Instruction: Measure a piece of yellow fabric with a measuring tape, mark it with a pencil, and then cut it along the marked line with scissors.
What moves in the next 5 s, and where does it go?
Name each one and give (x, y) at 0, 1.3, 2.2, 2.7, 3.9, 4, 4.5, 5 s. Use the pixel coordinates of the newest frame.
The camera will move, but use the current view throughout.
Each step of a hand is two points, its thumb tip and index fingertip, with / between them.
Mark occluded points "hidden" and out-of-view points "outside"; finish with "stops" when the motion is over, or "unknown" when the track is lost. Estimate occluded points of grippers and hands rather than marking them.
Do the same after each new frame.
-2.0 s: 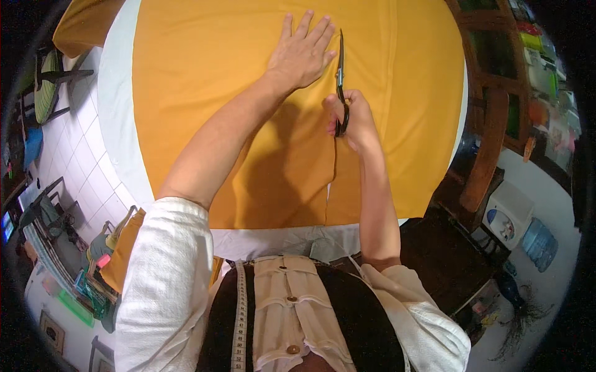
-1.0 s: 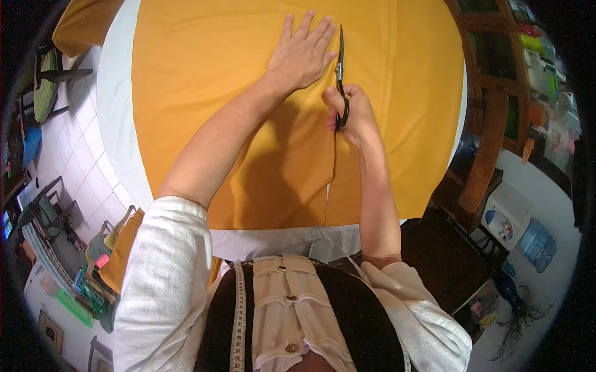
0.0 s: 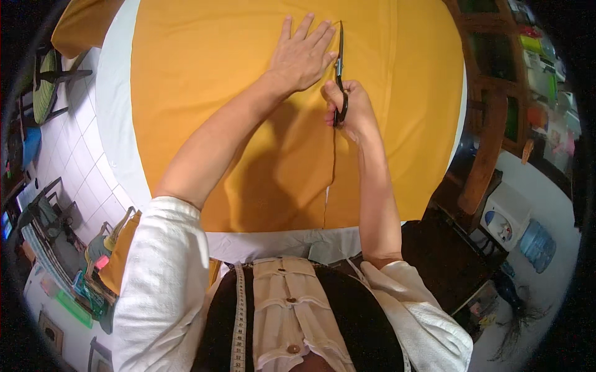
black-handled tailor's scissors: (339, 73) (338, 74) (338, 71) (339, 70) (340, 58) stops
right hand: (327, 82)/(335, 92) (327, 82)/(334, 94) (328, 79)/(332, 90) (328, 77)/(332, 89) (328, 67)/(333, 79) (330, 66)/(334, 78) (329, 63)/(334, 78) (330, 59)/(335, 75)

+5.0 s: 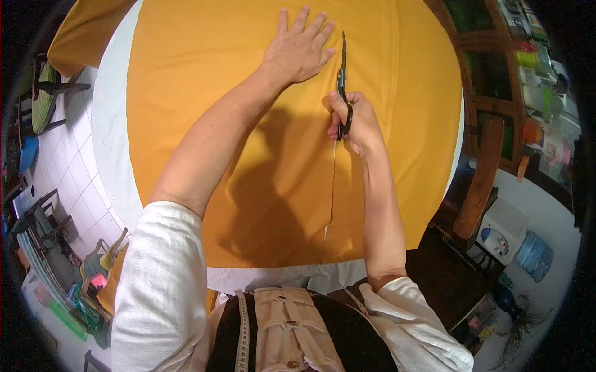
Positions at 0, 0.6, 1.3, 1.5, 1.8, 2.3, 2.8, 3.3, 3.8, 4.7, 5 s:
black-handled tailor's scissors: (342, 85) (342, 84) (343, 80) (344, 72) (343, 75) (344, 74) (342, 70) (345, 64) (345, 61) (345, 58) (346, 55)
right hand: (330, 90)/(334, 106) (330, 91)/(339, 104) (332, 83)/(338, 100) (331, 79)/(337, 97) (332, 78)/(338, 96) (334, 76)/(338, 93) (330, 74)/(335, 92) (334, 69)/(339, 88) (333, 67)/(339, 85) (334, 61)/(341, 82) (334, 59)/(342, 80)

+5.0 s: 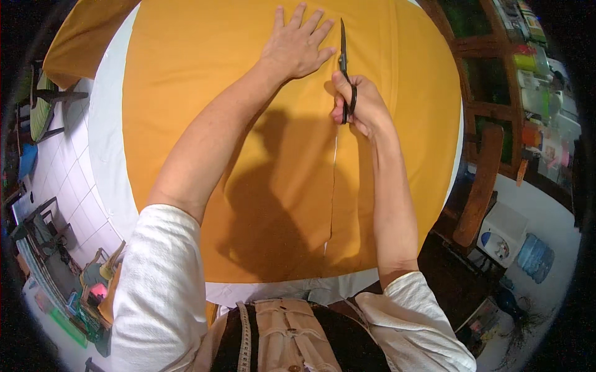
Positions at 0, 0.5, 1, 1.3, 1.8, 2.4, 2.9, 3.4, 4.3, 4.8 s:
black-handled tailor's scissors: (343, 67) (344, 61) (344, 55) (344, 58) (345, 52) (343, 52) (344, 46) (343, 45) (344, 45) (342, 39)
right hand: (331, 72)/(339, 93) (333, 66)/(339, 88) (334, 59)/(340, 84) (334, 59)/(341, 85) (333, 53)/(340, 80) (333, 54)/(339, 81) (335, 46)/(337, 75) (334, 44)/(338, 73) (335, 45)/(339, 71) (333, 37)/(339, 65)

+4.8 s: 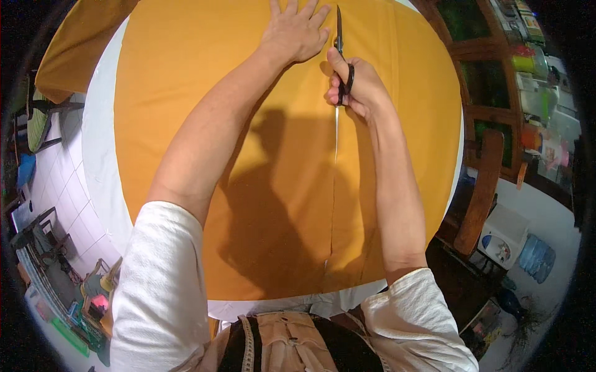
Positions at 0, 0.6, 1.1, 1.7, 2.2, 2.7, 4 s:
black-handled tailor's scissors: (339, 47) (339, 37) (340, 33) (341, 30) (341, 24) (341, 19) (355, 2)
right hand: (329, 45)/(336, 75) (326, 35)/(332, 66) (327, 31)/(335, 63) (328, 26)/(333, 56) (330, 20)/(334, 50) (330, 18)/(334, 46) (342, 1)/(348, 22)

